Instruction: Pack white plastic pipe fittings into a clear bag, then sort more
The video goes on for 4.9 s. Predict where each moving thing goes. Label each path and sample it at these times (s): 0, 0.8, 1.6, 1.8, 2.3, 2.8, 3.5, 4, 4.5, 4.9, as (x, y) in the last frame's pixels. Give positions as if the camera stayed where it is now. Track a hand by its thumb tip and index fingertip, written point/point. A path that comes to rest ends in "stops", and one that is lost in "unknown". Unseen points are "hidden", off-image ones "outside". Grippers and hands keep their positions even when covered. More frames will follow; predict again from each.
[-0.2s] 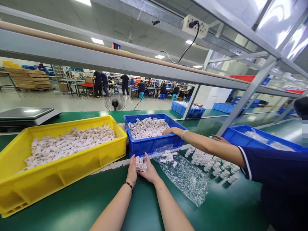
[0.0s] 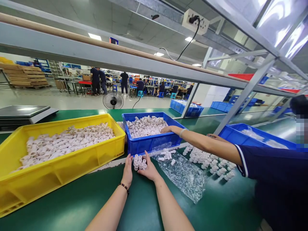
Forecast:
yellow bin of fittings: (58, 156) (58, 156) (58, 156) (58, 156) (58, 156) (64, 149) (48, 170) (44, 191) (49, 178) (46, 178)
left hand: (129, 159)/(130, 154) (142, 182)/(142, 170) (128, 192)/(130, 189) (118, 217)/(120, 211) (124, 229)/(131, 220) (83, 203)/(94, 192) outside/(9, 228) unknown
right hand: (140, 173)/(145, 151) (145, 170)/(145, 165) (152, 164)/(150, 162) (142, 171)/(139, 169) (76, 186)/(68, 174) (75, 157)/(75, 155) (79, 178)/(80, 177) (77, 188)/(76, 180) (87, 193)/(86, 195) (83, 184)/(84, 188)

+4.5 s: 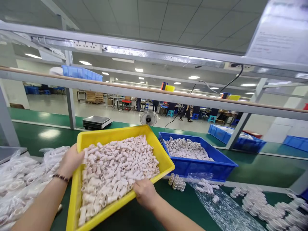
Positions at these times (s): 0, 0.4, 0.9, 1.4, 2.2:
yellow bin of fittings: (118, 171) (118, 169) (119, 165) (123, 156) (126, 152)
right hand: (138, 194)/(137, 195) (135, 185)/(135, 188) (132, 181)/(132, 185) (132, 173)/(130, 176) (130, 167)/(128, 167)

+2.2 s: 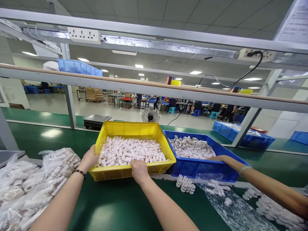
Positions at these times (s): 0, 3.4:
left hand: (96, 153)/(98, 147) (129, 154)/(128, 143)
right hand: (136, 166)/(133, 166) (132, 155)/(130, 151)

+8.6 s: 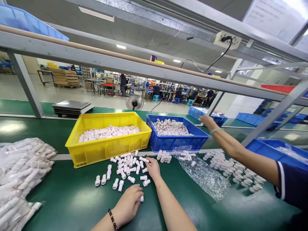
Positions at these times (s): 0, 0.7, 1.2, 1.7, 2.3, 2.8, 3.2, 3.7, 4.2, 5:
white pipe fitting: (141, 198) (145, 191) (186, 172) stops
white pipe fitting: (147, 182) (147, 182) (147, 182) (163, 187) (173, 171) stops
white pipe fitting: hidden hidden (146, 207) (146, 212) (145, 212) (165, 188) (193, 183) (188, 181) stops
white pipe fitting: hidden hidden (142, 192) (142, 192) (142, 192) (142, 192) (142, 192) (142, 192) (150, 183) (179, 179)
white pipe fitting: hidden hidden (139, 198) (139, 198) (139, 198) (139, 198) (139, 198) (139, 198) (142, 203) (143, 208)
left hand: (137, 202)/(146, 196) (144, 200)/(144, 192) (147, 212)/(149, 206) (148, 213)/(149, 216) (146, 217)/(147, 217) (148, 218)/(149, 212) (147, 217)/(148, 217) (146, 219)/(144, 222) (139, 204)/(144, 204) (143, 208)/(145, 211)
right hand: (148, 162)/(146, 158) (146, 186)/(145, 186) (183, 171)/(185, 171) (163, 189)/(161, 185) (172, 173)/(174, 167) (166, 187)/(165, 186) (190, 181)/(192, 181) (148, 191)/(145, 184) (156, 188)/(149, 179) (173, 179)/(173, 175)

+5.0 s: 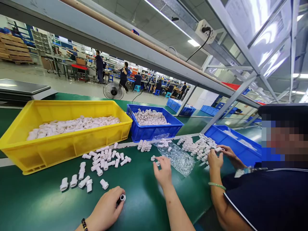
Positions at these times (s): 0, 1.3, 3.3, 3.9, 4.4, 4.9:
white pipe fitting: (122, 198) (149, 162) stops
white pipe fitting: hidden hidden hidden (118, 186) (156, 168) (173, 171)
small bunch of white pipe fittings: hidden hidden (103, 193) (103, 199) (105, 200) (107, 201)
left hand: (122, 198)/(124, 200) (119, 194)/(124, 191) (108, 173)/(111, 180) (113, 182)/(113, 184) unknown
right hand: (153, 165)/(153, 161) (124, 167)/(125, 156) unknown

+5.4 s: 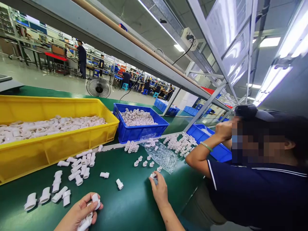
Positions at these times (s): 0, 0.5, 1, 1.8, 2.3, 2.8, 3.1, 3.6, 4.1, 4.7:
white pipe fitting: (119, 184) (119, 184) (127, 179) (144, 172) stops
white pipe fitting: (104, 175) (104, 175) (104, 175) (104, 175) (104, 175) (101, 172) (107, 170) (123, 161) (124, 160) (126, 159)
small bunch of white pipe fittings: (90, 212) (86, 215) (84, 214) (86, 219) (87, 204) (87, 192) (83, 210) (85, 208) (89, 209) (91, 207)
left hand: (102, 199)/(100, 200) (98, 196)/(98, 199) (94, 196)/(97, 192) (99, 199)/(102, 201) unknown
right hand: (152, 177)/(153, 173) (132, 181)/(131, 171) (130, 180)/(127, 173) (128, 179)/(126, 174) unknown

